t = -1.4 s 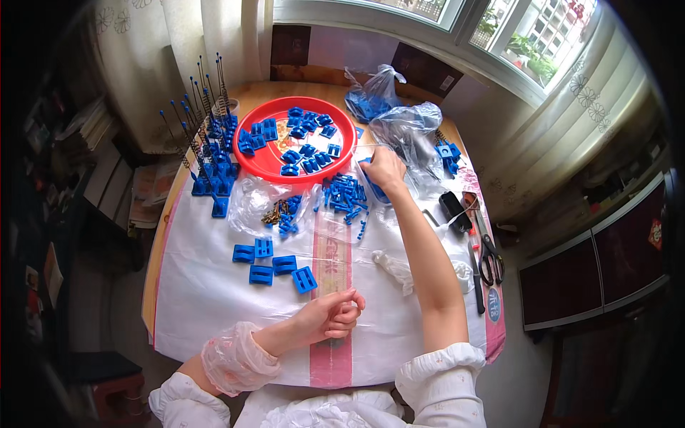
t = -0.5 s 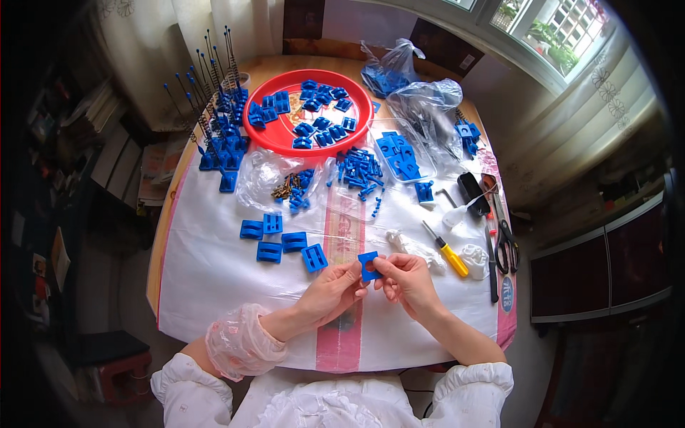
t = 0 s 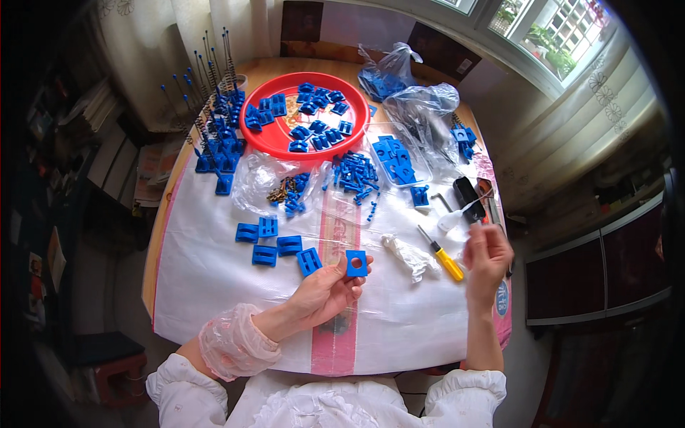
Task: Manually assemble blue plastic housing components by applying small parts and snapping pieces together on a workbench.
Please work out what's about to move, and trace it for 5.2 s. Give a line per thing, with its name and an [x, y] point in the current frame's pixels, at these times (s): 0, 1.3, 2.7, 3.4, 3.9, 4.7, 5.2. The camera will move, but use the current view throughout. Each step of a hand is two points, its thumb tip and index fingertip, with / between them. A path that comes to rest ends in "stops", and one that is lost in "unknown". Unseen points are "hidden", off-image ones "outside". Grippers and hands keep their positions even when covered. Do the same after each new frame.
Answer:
white glue bottle with long thin nozzle: [449, 221] [435, 242] [452, 240] [449, 245] stops
right hand: [475, 225]/[472, 239] [425, 247]/[439, 235] [463, 235]/[454, 242] [458, 241]/[450, 247] stops

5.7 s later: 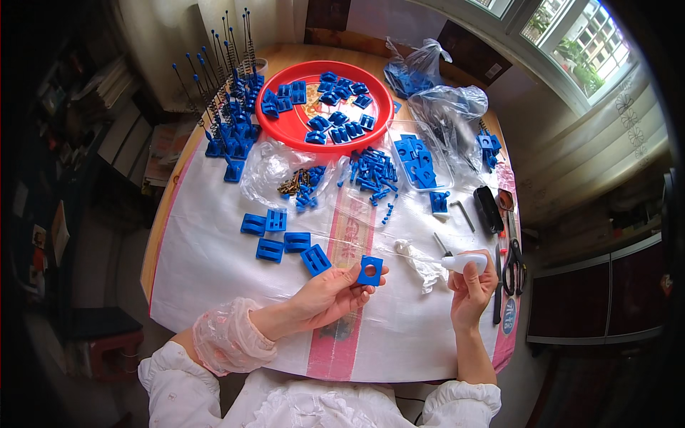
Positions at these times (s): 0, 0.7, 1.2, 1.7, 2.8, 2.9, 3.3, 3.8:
right hand: [470, 260]/[465, 262] [471, 260]/[465, 262] [473, 259]/[466, 262] [471, 259]/[464, 262] [474, 258]/[466, 261] [475, 257]/[466, 261] [483, 253]/[473, 259] [482, 254]/[473, 257]

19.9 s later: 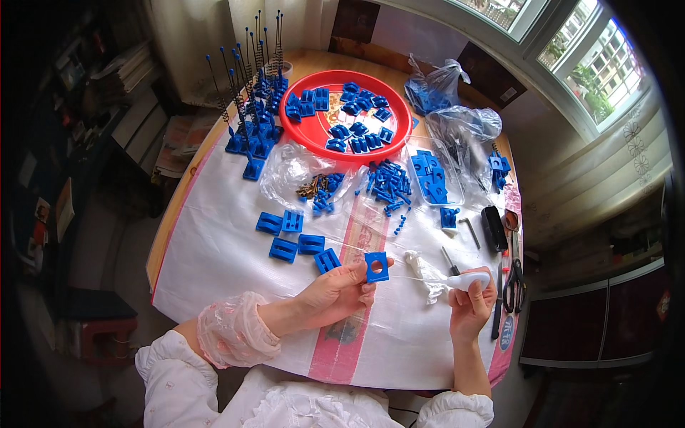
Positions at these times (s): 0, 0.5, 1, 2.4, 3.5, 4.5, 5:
white glue bottle with long thin nozzle: [470, 281] [471, 281] [484, 263] [480, 241] [482, 246] stops
left hand: [365, 261]/[389, 262] [366, 261]/[391, 262] [364, 258]/[390, 261] [357, 257]/[380, 259] [361, 256]/[387, 263] [354, 248]/[382, 252] [356, 248]/[385, 252]
right hand: [479, 278]/[467, 280] [483, 276]/[470, 278] [495, 264]/[485, 258] [472, 245]/[478, 239] [440, 297]/[458, 266] [360, 280]/[373, 235] [362, 279]/[372, 235]

